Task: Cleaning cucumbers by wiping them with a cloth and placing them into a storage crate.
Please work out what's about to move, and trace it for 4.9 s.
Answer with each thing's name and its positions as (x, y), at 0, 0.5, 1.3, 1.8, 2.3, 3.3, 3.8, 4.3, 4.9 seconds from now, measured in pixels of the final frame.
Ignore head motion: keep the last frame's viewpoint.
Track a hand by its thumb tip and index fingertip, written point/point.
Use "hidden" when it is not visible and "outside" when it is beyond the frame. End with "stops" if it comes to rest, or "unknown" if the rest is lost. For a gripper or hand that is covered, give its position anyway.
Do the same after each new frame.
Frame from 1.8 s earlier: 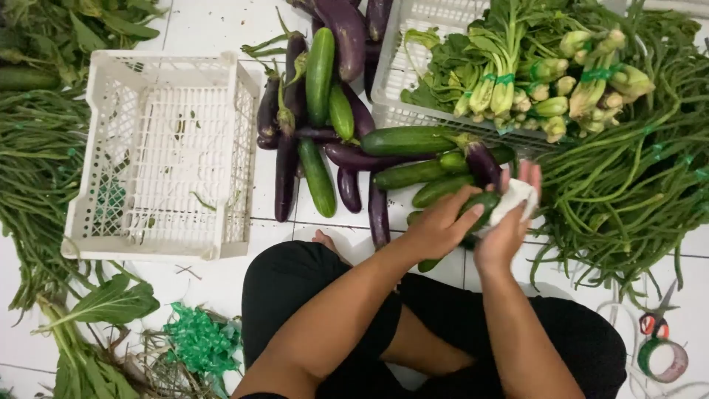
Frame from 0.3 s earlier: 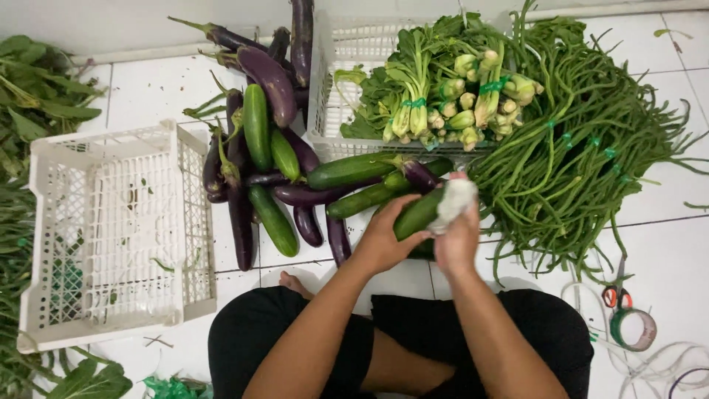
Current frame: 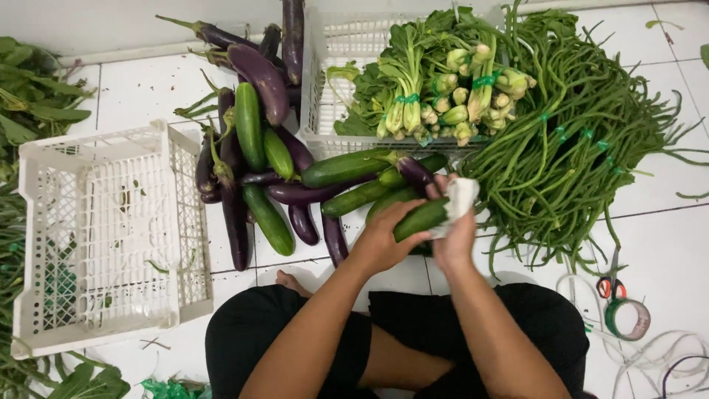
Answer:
green cucumber: (424, 218) (423, 219) (394, 212) (387, 199) (422, 239) (384, 205) (417, 230) (413, 215) (419, 200)
white cloth: (459, 202) (463, 189) (410, 217) (397, 223) (437, 195) (399, 211) (443, 191) (426, 206) (422, 206)
left hand: (429, 232)/(424, 199) (424, 235)/(423, 202) (397, 207)/(393, 190) (379, 192)/(377, 165) (425, 228)/(434, 219) (379, 194)/(369, 184) (423, 225)/(421, 196) (415, 220)/(413, 189) (409, 219)/(408, 186)
right hand: (470, 191)/(455, 176) (472, 181)/(461, 175) (399, 220)/(421, 183) (387, 227)/(405, 188) (442, 198)/(442, 172) (396, 226)/(394, 200) (447, 193)/(450, 164) (427, 205)/(460, 168) (422, 199)/(452, 169)

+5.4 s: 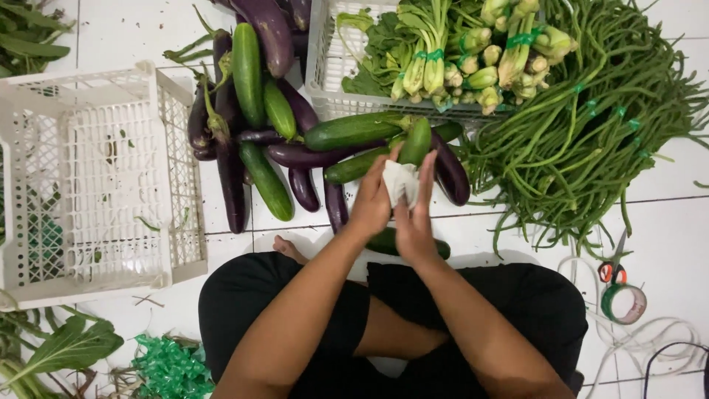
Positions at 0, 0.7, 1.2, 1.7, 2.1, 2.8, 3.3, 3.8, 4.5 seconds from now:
green cucumber: (411, 157) (434, 203) (431, 196) (433, 166) (440, 188) (396, 164) (415, 164) (414, 169) (402, 165)
white cloth: (401, 183) (474, 179) (468, 177) (431, 191) (500, 165) (442, 187) (431, 204) (411, 224) (429, 187)
left hand: (392, 166)/(413, 176) (421, 189)/(427, 195) (410, 182)/(416, 204) (411, 186)/(423, 152) (428, 213)/(430, 174) (404, 168)/(380, 153) (431, 181)/(404, 154) (432, 182)/(404, 159) (411, 171)/(399, 140)
right hand: (400, 193)/(427, 155) (493, 159)/(469, 174) (472, 161)/(442, 162) (433, 182)/(458, 152) (521, 158)/(493, 157) (461, 169)/(449, 174) (453, 171)/(450, 140) (438, 176)/(437, 152) (433, 183)/(417, 185)

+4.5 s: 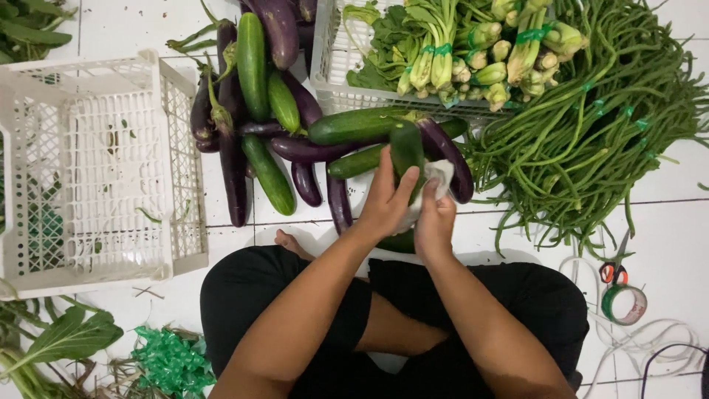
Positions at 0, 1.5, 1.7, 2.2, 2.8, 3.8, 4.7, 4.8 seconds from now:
green cucumber: (407, 162) (417, 183) (443, 198) (385, 148) (400, 159) (443, 178) (414, 178) (417, 182)
white cloth: (432, 185) (435, 170) (471, 169) (403, 196) (407, 176) (467, 151) (445, 149) (446, 157)
left hand: (416, 168)/(404, 136) (418, 194)/(422, 152) (445, 216)/(445, 179) (384, 145)/(374, 132) (414, 174)/(408, 143) (444, 187)/(440, 163) (410, 167)/(406, 155) (415, 175)/(408, 160)
right hand: (437, 181)/(420, 183) (421, 182)/(436, 147) (486, 167)/(473, 143) (389, 199)/(399, 157) (388, 213)/(383, 172) (469, 173)/(497, 123) (450, 156)/(469, 118) (449, 166)/(471, 126)

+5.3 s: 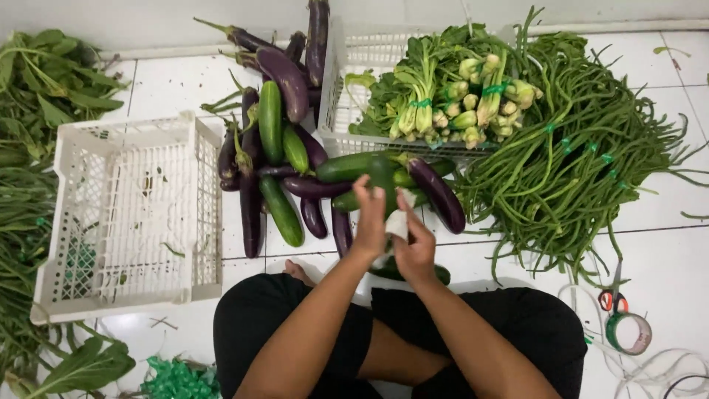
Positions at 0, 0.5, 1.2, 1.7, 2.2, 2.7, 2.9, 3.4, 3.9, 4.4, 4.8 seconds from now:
green cucumber: (382, 191) (432, 211) (431, 205) (426, 210) (416, 198) (414, 214) (419, 213) (432, 210) (384, 176) (419, 202) (375, 169)
white cloth: (398, 221) (459, 197) (440, 222) (450, 199) (440, 197) (440, 193) (409, 190) (458, 188) (388, 202) (451, 194) (382, 202)
left hand: (379, 189)/(369, 173) (430, 220)/(429, 191) (430, 218)/(431, 182) (432, 223)/(420, 196) (408, 202)/(409, 195) (415, 214)/(419, 203) (390, 200)/(398, 196) (419, 210)/(427, 199) (370, 187)/(384, 182) (424, 208)/(411, 191) (360, 186)/(372, 173)
right hand: (391, 225)/(400, 196) (476, 198)/(462, 170) (478, 199)/(458, 178) (449, 206)/(442, 199) (435, 203)/(442, 169) (426, 205)/(425, 185) (397, 230)/(393, 190) (461, 195)/(469, 161) (381, 240)/(385, 190) (446, 195)/(451, 170) (378, 237)/(371, 200)

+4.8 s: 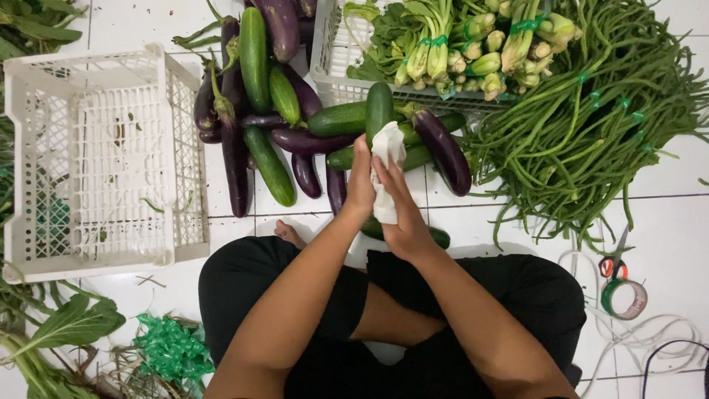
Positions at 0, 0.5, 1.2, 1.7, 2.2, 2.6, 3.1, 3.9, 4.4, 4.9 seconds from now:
green cucumber: (379, 124) (449, 176) (423, 162) (417, 191) (421, 176) (434, 188) (369, 131) (370, 146) (371, 155) (417, 192)
white cloth: (387, 164) (488, 154) (426, 193) (431, 162) (447, 159) (464, 174) (381, 168) (416, 155) (404, 177) (442, 151)
left hand: (361, 143)/(375, 129) (435, 204)/(438, 160) (429, 174)/(419, 143) (424, 195)/(419, 164) (423, 192)/(417, 160) (433, 203)/(430, 169) (361, 143)/(357, 122) (399, 161)/(398, 145) (364, 137)/(356, 122) (421, 180)/(419, 160)
right hand: (379, 203)/(374, 161) (513, 145)/(491, 127) (437, 178)/(423, 171) (435, 182)/(412, 154) (441, 176)/(441, 138) (490, 144)/(469, 151) (379, 194)/(371, 162) (402, 187)/(415, 144) (402, 188)/(401, 163) (442, 152)/(443, 125)

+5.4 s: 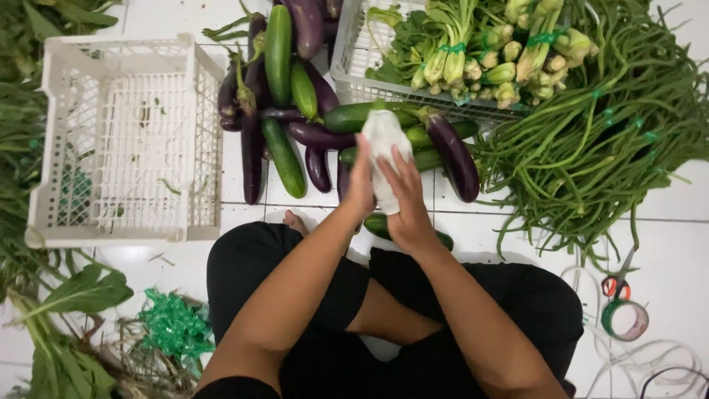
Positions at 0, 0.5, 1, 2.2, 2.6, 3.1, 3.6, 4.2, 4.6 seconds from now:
green cucumber: (406, 206) (380, 219) (384, 220) (185, 182) (169, 195) stops
large dark green cucumber: (408, 232) (408, 232) (408, 232) (391, 226) (392, 232) (411, 169) (410, 149) (417, 173) (424, 175)
white cloth: (385, 153) (397, 171) (427, 184) (401, 227) (398, 232) (424, 195) (461, 167) (447, 171) (464, 183)
left hand: (357, 137)/(382, 130) (384, 169)/(384, 159) (391, 242)/(378, 207) (179, 164)/(181, 161) (321, 141)/(319, 128) (417, 184)/(404, 175) (419, 174)/(398, 160) (401, 197)/(403, 159) (412, 192)/(393, 140)
right hand: (386, 189)/(377, 157) (388, 194)/(406, 154) (401, 186)/(414, 151) (409, 241)/(404, 213) (397, 248)/(400, 217) (411, 184)/(419, 173) (477, 176)/(472, 137) (458, 173)/(463, 155) (488, 164)/(476, 158)

